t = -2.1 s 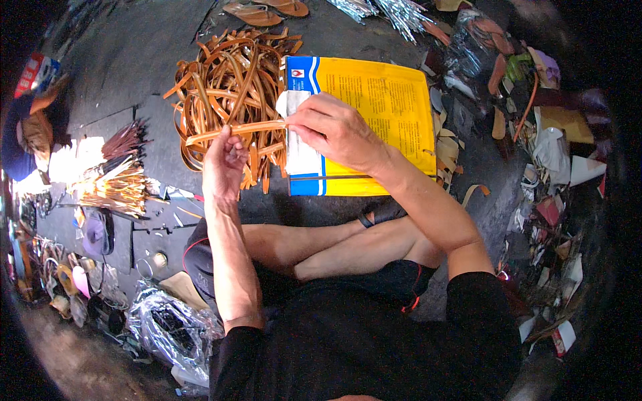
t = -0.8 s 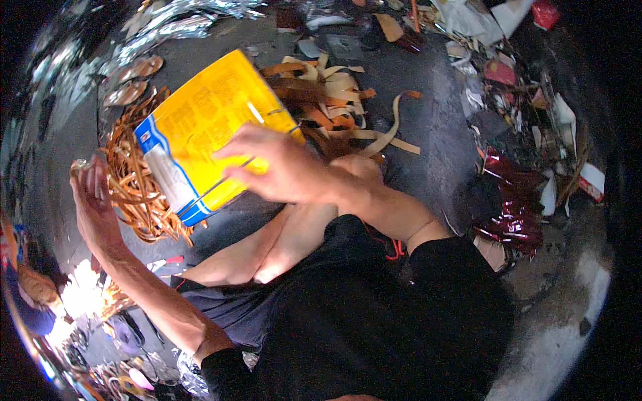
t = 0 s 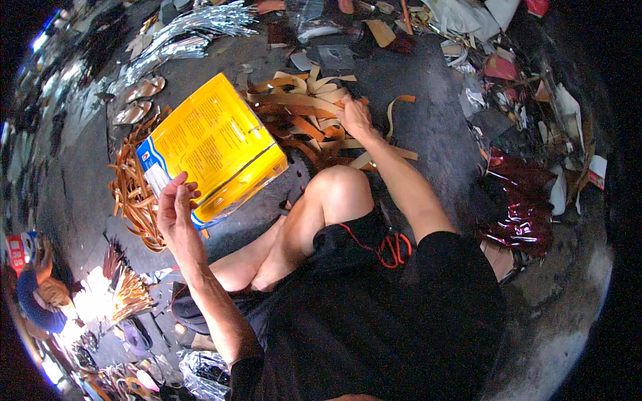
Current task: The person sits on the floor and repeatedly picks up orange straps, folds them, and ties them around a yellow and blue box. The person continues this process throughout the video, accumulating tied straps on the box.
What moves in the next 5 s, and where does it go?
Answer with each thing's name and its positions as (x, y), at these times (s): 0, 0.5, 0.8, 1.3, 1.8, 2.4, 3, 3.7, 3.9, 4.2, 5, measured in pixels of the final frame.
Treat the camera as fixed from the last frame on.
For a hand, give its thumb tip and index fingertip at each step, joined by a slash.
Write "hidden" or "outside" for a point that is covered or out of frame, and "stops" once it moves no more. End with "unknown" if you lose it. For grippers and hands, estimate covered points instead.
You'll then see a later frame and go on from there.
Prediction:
orange leather strap: (333, 97) (285, 151) (257, 146) (198, 168) (225, 146) (217, 151) (219, 148) (220, 151) (212, 155) (219, 153) (163, 195)
left hand: (181, 186)/(185, 176) (280, 182)/(285, 163) (191, 228)/(195, 230) (159, 198)/(161, 197) (161, 194)/(164, 194) (155, 194)/(164, 193) (159, 197)/(166, 196) (150, 211)/(156, 208) (150, 202)/(162, 197) (162, 197)/(167, 198) (152, 204)/(163, 200)
right hand: (342, 108)/(347, 105) (296, 136)/(296, 131) (351, 52)/(353, 57) (216, 137)/(210, 130) (169, 183)/(161, 183) (168, 195)/(165, 188) (172, 190)/(165, 186) (166, 194)/(165, 188) stops

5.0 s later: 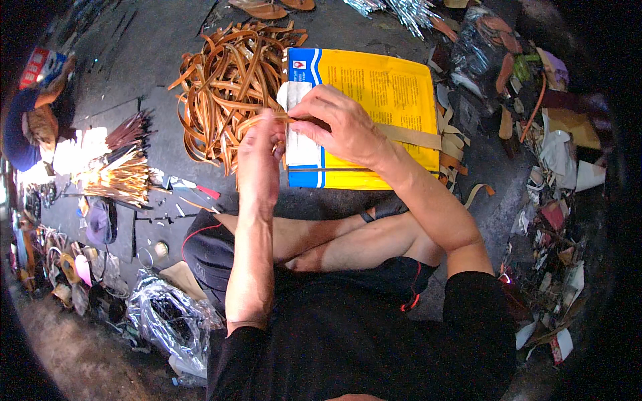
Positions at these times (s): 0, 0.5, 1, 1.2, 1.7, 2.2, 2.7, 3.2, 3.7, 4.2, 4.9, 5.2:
orange leather strap: (284, 119) (271, 121) (265, 121) (260, 120) (261, 124) (260, 126) (250, 126) (244, 127) (167, 77) hidden hidden hidden
orange leather strap: (472, 192) (472, 192) (472, 192) (472, 192) (472, 192) (472, 192) (472, 192) (472, 192) (472, 192) (455, 203) (407, 203) (395, 145)
left hand: (254, 117)/(271, 121) (245, 123)/(248, 126) (234, 121)/(242, 124) (227, 119)/(245, 120) (273, 116)/(278, 126) (248, 125)/(251, 132) (232, 124)/(237, 134) (216, 129)/(220, 135) (165, 63)/(179, 57) (267, 145)/(268, 129) (332, 216)/(320, 212) (286, 141)/(283, 136)
right hand: (299, 128)/(301, 118) (301, 127)/(305, 119) (303, 128)/(302, 121) (297, 129)/(295, 122) (302, 130)/(304, 122) (305, 130)/(306, 124) (305, 127)/(306, 120) (302, 128)/(306, 123) (358, 185)/(360, 157) (468, 201)/(468, 205) (465, 205)/(464, 202) (481, 161)/(482, 160)

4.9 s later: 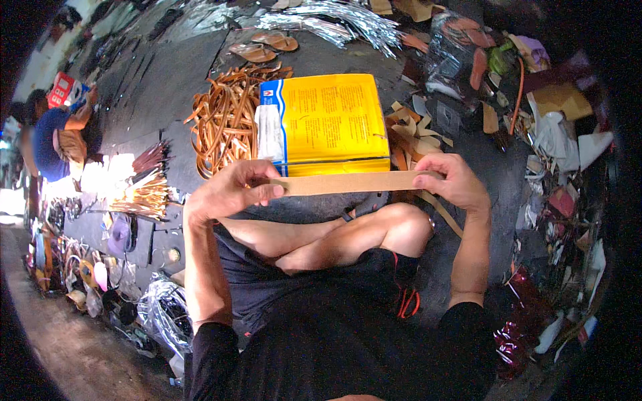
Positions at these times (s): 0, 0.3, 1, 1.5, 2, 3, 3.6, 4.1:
orange leather strap: (356, 182) (347, 141) (355, 134) (350, 136) (343, 135) (352, 140) (347, 138) (267, 141)
left hand: (283, 189)/(279, 191) (260, 147)/(259, 145) (261, 135)/(261, 136) (258, 132)/(262, 137) (261, 135)/(263, 138) (242, 145)/(246, 150) (255, 136)/(260, 141) (240, 145)/(241, 148)
right hand: (418, 179)/(420, 179) (437, 143)/(441, 143) (273, 133)/(275, 127) (276, 139)/(272, 134) (270, 139)/(272, 134) (275, 139)/(271, 131) stops

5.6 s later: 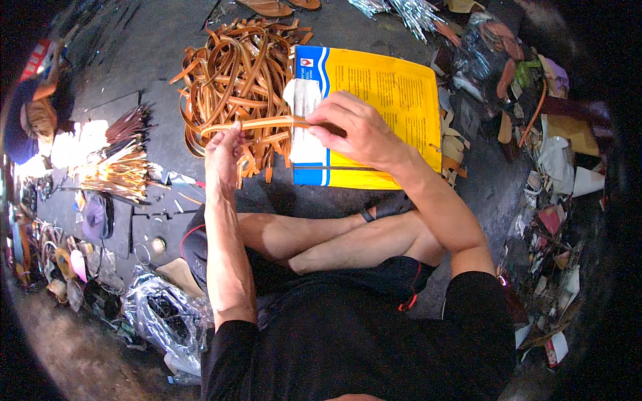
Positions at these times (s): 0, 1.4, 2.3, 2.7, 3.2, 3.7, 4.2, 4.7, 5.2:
orange leather strap: (263, 122) (193, 54) hidden hidden hidden hidden hidden hidden hidden
orange leather strap: hidden hidden (500, 198) (445, 194) (378, 130) (406, 138) (395, 137) stops
left hand: (235, 125)/(236, 128) (167, 73)/(171, 66) (480, 213)/(495, 180) (385, 197)/(379, 194) (289, 120)/(291, 120) (288, 118)/(285, 120) (282, 113)/(286, 125) (281, 118)/(288, 126) (256, 121)/(262, 127)
right hand: (317, 129)/(317, 121) (424, 171)/(424, 159) (509, 202)/(517, 201) (492, 199)/(491, 194) (447, 130)/(448, 120) (313, 118)/(309, 109) (305, 131)/(308, 121) (307, 130)/(306, 119) (311, 129)/(307, 118)

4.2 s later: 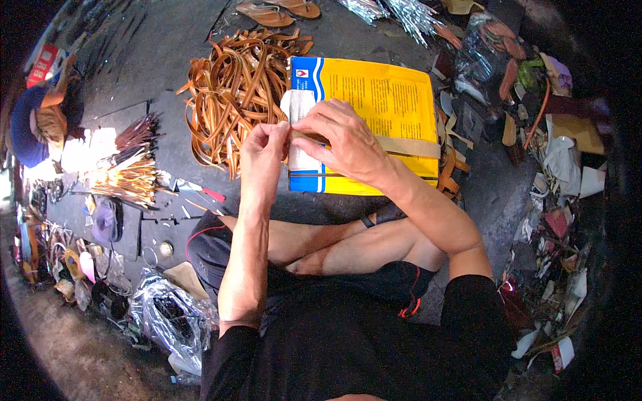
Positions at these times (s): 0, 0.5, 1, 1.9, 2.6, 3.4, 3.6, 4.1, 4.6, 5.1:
orange leather strap: (391, 145) (391, 145) (395, 147) (287, 131) (263, 132) (253, 132) (249, 132) (245, 138) (237, 139) (232, 140)
left hand: (282, 124)/(286, 136) (282, 129)/(289, 136) (259, 132)/(266, 138) (258, 135)/(261, 137) (275, 129)/(281, 135) (273, 130)/(277, 135) (266, 132)/(269, 136) (248, 136)/(251, 141) (229, 141)/(231, 143) (218, 142)/(219, 146)

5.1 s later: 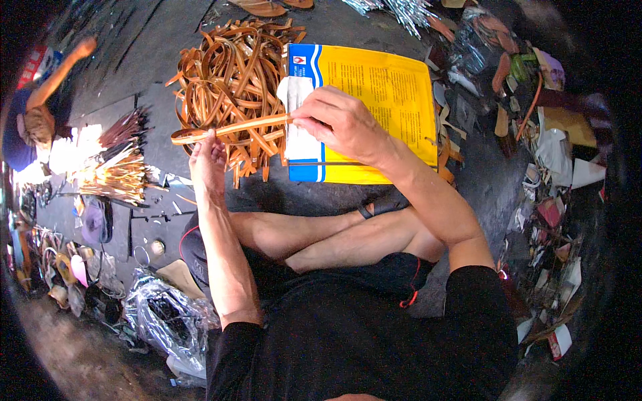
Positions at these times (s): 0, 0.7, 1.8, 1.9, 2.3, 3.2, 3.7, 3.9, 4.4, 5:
orange leather strap: hidden hidden (466, 189) (440, 175) (383, 127) (391, 126) (391, 129) stops
left hand: (209, 132)/(211, 137) (185, 93)/(184, 82) (402, 197)/(408, 183) (355, 184)/(351, 179) (281, 126)/(282, 125) (284, 110)/(284, 119) (279, 116)/(284, 120) (277, 119)/(280, 121) (273, 117)/(278, 122) (225, 121)/(244, 123)
right hand: (306, 127)/(306, 120) (463, 146)/(458, 148) (504, 197)/(509, 186) (497, 173)/(496, 171) (461, 124)/(462, 124) (305, 127)/(305, 118) (304, 122)/(301, 112) (306, 125)/(303, 116) (304, 125)/(301, 114) (302, 121)/(302, 112)

